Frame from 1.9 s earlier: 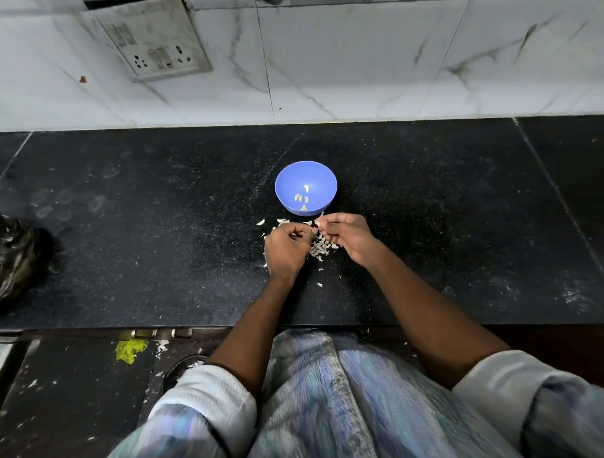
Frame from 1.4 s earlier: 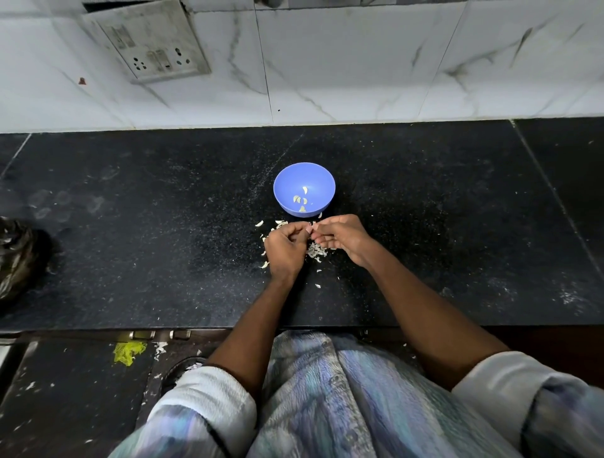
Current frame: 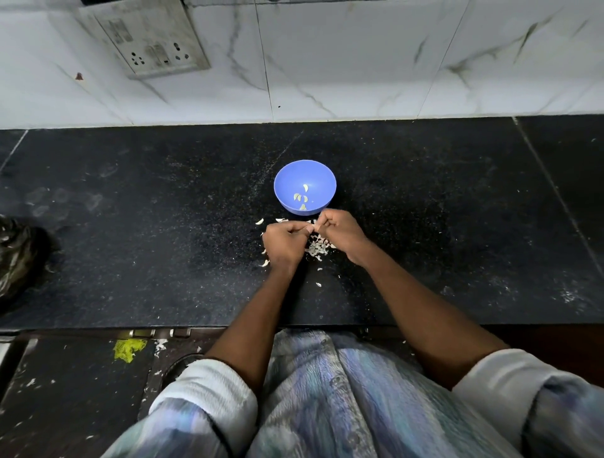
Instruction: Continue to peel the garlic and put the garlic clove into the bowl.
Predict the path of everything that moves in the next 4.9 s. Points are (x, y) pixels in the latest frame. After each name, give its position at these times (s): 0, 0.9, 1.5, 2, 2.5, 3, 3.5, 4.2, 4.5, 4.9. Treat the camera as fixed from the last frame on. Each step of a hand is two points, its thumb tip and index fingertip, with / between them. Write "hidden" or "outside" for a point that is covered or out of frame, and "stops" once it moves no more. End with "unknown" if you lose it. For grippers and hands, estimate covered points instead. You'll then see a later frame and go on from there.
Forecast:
right hand: (320, 231)/(321, 232) (322, 219)/(324, 225) (319, 230)/(317, 229) (316, 224)/(317, 231) (319, 222)/(315, 229) (318, 223)/(315, 229) (322, 221)/(316, 228) (323, 222)/(319, 226) (318, 226)/(318, 225) (315, 218)/(317, 217)

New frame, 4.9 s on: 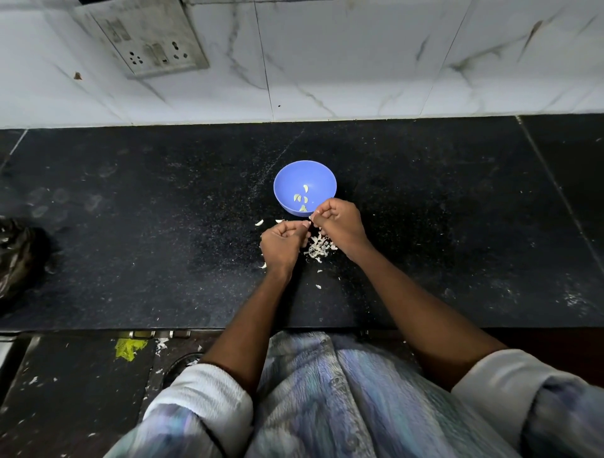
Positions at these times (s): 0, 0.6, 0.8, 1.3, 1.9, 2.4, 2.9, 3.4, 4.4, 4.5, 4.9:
small garlic clove: hidden hidden hidden (274, 238) (276, 233) (294, 229) (296, 222) (301, 223) (308, 227) (309, 227) (312, 224)
left hand: (306, 226)/(306, 230) (287, 239)/(285, 239) (261, 242)/(273, 232) (254, 247)/(265, 233) (251, 243)/(261, 233) (292, 233)/(291, 230) (293, 231)/(300, 220) (296, 235)/(302, 220) (308, 235)/(306, 228) (308, 235)/(307, 227) (311, 229)/(309, 225)
right hand: (315, 220)/(317, 219) (296, 228)/(293, 224) (298, 236)/(289, 234) (276, 242)/(270, 238) (287, 240)/(281, 238) (303, 232)/(300, 235) (303, 227)/(299, 230) (313, 230)/(306, 231) (314, 230)/(310, 229) (313, 230)/(310, 231) (311, 229)/(315, 221)

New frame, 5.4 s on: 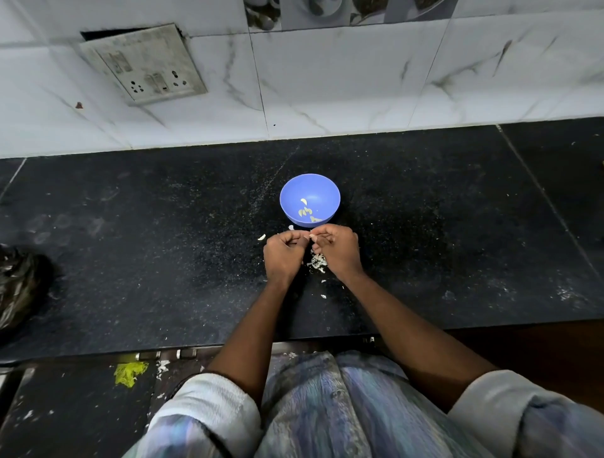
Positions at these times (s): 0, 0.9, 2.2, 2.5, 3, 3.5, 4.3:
left hand: (305, 237)/(309, 237) (305, 242)/(308, 251) (308, 237)/(306, 237) (305, 237)/(312, 237) (311, 238)/(313, 238) stops

